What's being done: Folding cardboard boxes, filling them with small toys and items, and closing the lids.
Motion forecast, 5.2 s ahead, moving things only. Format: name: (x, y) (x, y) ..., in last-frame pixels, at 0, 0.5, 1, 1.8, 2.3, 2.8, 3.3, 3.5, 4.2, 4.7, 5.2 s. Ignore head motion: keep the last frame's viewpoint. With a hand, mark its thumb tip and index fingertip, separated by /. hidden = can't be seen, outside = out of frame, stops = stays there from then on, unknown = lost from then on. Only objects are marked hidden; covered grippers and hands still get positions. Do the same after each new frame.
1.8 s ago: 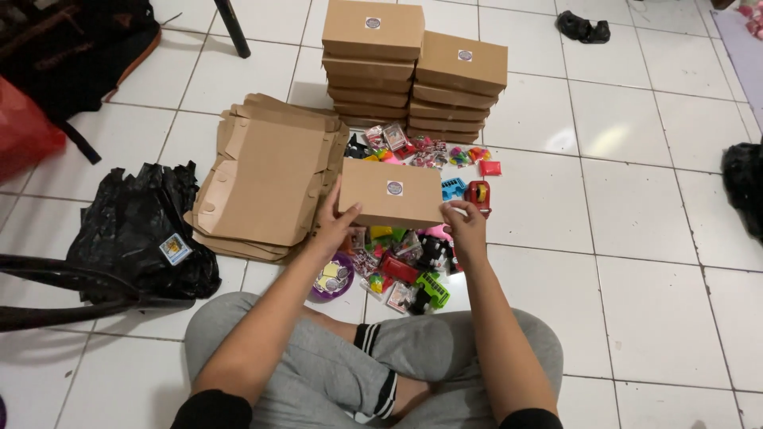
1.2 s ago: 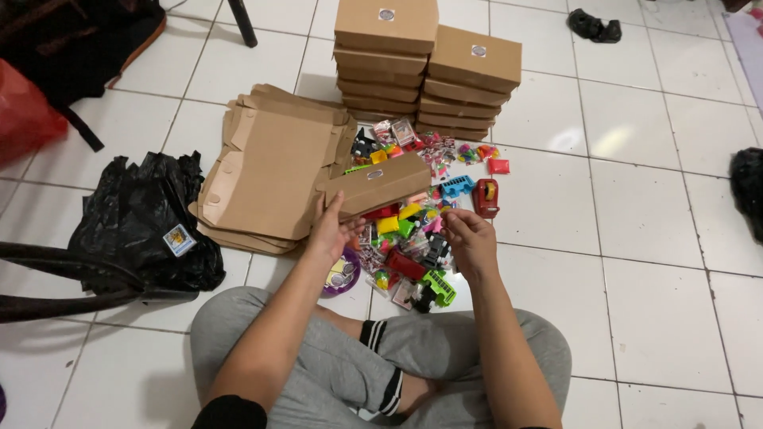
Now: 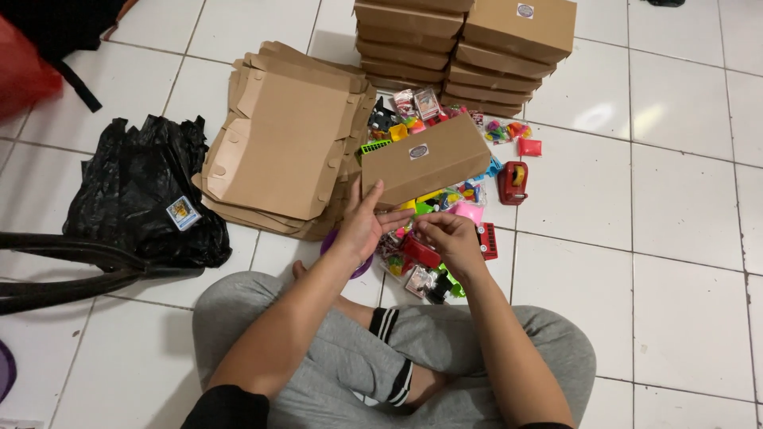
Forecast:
closed cardboard box with round sticker: (424, 161) (435, 169) (441, 178) (439, 175) (426, 168) (433, 181) (433, 185) (420, 177) (431, 189) stops
left hand: (383, 180)/(362, 169) (389, 185)/(365, 173) (395, 188)/(372, 172) (393, 187)/(370, 171) (381, 181)/(360, 171) (397, 187)/(367, 170) (410, 210)/(427, 195) (402, 205)/(410, 180) (415, 217)/(424, 203) (414, 212)/(428, 204) (416, 214)/(429, 211)
right hand: (421, 226)/(419, 219) (421, 224)/(422, 219) (422, 223)/(425, 217) (421, 225)/(427, 217) (464, 206)/(463, 205) (479, 193)/(503, 184) (482, 193)/(508, 185) (497, 191)/(501, 182) (437, 212)/(436, 209) stops

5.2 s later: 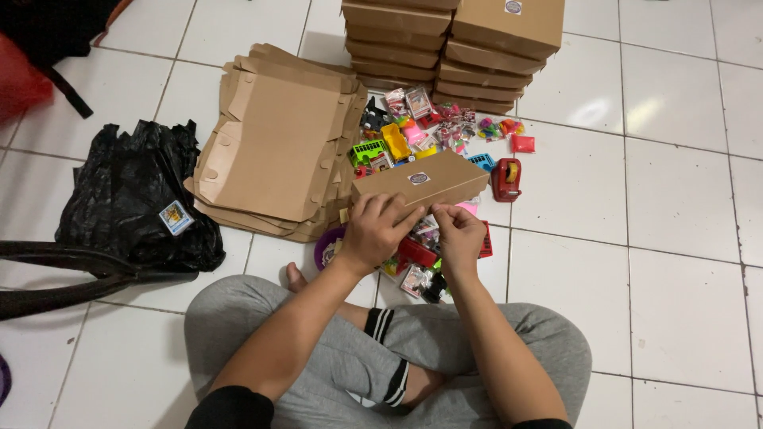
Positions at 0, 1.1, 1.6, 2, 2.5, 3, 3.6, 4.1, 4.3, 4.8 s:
closed cardboard box with round sticker: (421, 184) (417, 181) (418, 184) (419, 184) (415, 182) (422, 183) (425, 187) (426, 189) (429, 182) (444, 175)
left hand: (410, 212)/(423, 209) (405, 208)/(415, 202) (408, 212)/(420, 209) (409, 212)/(422, 209) (408, 212)/(421, 209) (412, 213)/(417, 199) (412, 216)/(418, 203) (406, 216)/(414, 197) (400, 209)/(395, 188) (397, 195)/(380, 161)
right hand: (434, 208)/(436, 208) (436, 209)/(435, 209) (434, 208)/(435, 207) (433, 207)/(434, 208) (432, 205)/(436, 215) (457, 193)/(516, 168) (443, 206)/(488, 165) (444, 210)/(487, 184) (450, 207)/(490, 191) (472, 201)/(497, 192)

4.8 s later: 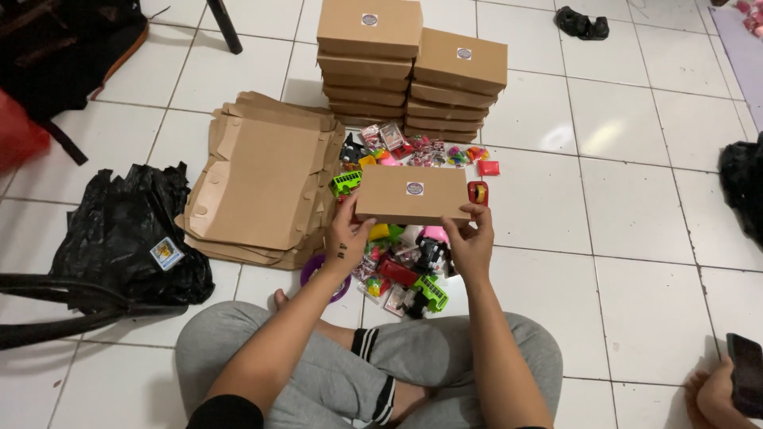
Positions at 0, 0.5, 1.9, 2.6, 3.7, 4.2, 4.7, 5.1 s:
closed cardboard box with round sticker: (412, 194) (479, 115) (472, 49) stops
unfolded cardboard box blank: (263, 179) (263, 179) (263, 179) (255, 194) (244, 202) (365, 208) (384, 224) (384, 221)
left hand: (375, 217)/(358, 187) (438, 138)/(428, 104) (274, 147)/(276, 136) (236, 225)/(231, 222) (228, 235)/(207, 233) (330, 237)/(330, 226) (334, 240)/(338, 236) (328, 239)/(324, 234)
right hand: (443, 219)/(465, 210) (525, 139)/(534, 138) (459, 144)/(486, 124) (299, 239)/(323, 227) (334, 215)/(331, 204) (442, 238)/(442, 232) (443, 257)/(438, 253) (423, 279)/(428, 250)

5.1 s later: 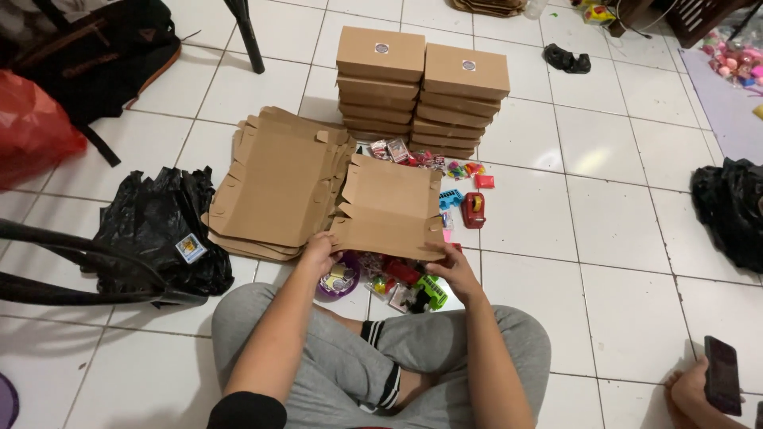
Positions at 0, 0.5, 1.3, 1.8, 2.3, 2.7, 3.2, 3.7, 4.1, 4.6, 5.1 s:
unfolded cardboard box blank: (389, 210) (395, 210) (401, 206) (396, 202) (399, 201) (395, 197) (404, 202) (411, 202) (408, 202) (397, 193) (392, 197)
left hand: (334, 234)/(331, 230) (347, 224)/(344, 225) (386, 246)/(382, 250) (383, 243)/(381, 247) (370, 229)/(382, 243) (373, 230)/(383, 248) (382, 235)/(391, 253) (389, 237)/(395, 258) (385, 230)/(395, 253) (381, 226)/(384, 237) (370, 219)/(362, 229)
right hand: (422, 267)/(427, 243) (434, 250)/(435, 255) (426, 249)/(432, 250) (422, 246)/(428, 249) (431, 242)/(435, 244) (435, 240)/(461, 232) (401, 244)/(401, 246) (401, 244)/(407, 244) (418, 239)/(423, 240) (433, 229)/(436, 234) (424, 237)/(427, 243)

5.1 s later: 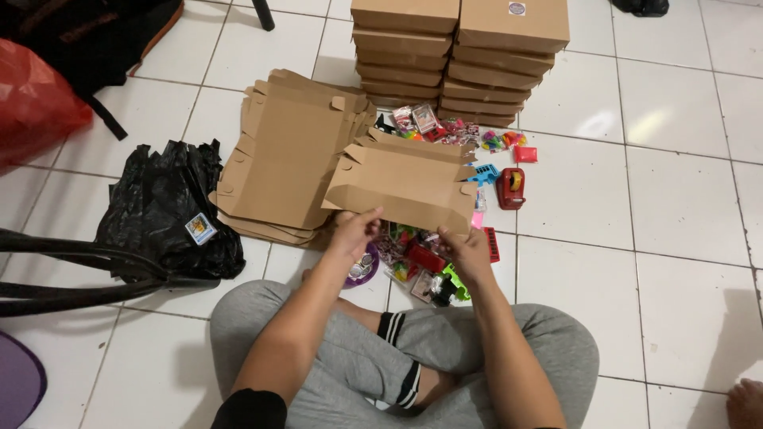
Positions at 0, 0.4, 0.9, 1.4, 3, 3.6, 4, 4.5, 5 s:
unfolded cardboard box blank: (403, 184) (420, 184) (400, 188) (415, 194) (423, 212) (441, 194) (429, 194) (408, 194) (415, 184)
left hand: (380, 205)/(371, 215) (354, 186)/(349, 201) (392, 212)/(392, 212) (397, 227)/(393, 206) (357, 206)/(369, 194) (320, 186)/(360, 181) (380, 221)/(381, 215) (366, 202)/(375, 192) (373, 201)/(377, 196)
right hand: (441, 226)/(444, 232) (465, 222)/(468, 225) (441, 229)/(443, 231) (480, 213)/(469, 217) (495, 213)/(493, 215) (484, 216)/(495, 208) (459, 223)/(468, 212) (447, 225)/(450, 209) (464, 221)/(455, 207)

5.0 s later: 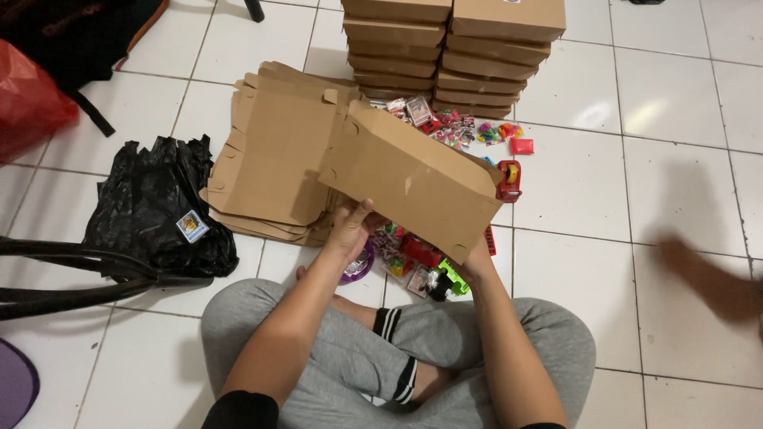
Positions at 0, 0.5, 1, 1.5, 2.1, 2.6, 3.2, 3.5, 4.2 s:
left hand: (369, 197)/(373, 192) (372, 198)/(378, 190) (374, 202)/(379, 194) (395, 215)/(391, 215) (363, 195)/(356, 201) (394, 212)/(394, 218) (395, 210)/(394, 222) (367, 193)/(369, 197) (359, 180)/(363, 196)
right hand: (462, 217)/(452, 203) (492, 210)/(464, 199) (444, 224)/(445, 215) (441, 219)/(444, 217) (461, 219)/(463, 216) (428, 230)/(430, 224) (440, 220)/(447, 224) (453, 220)/(459, 225) (462, 233)/(464, 220)

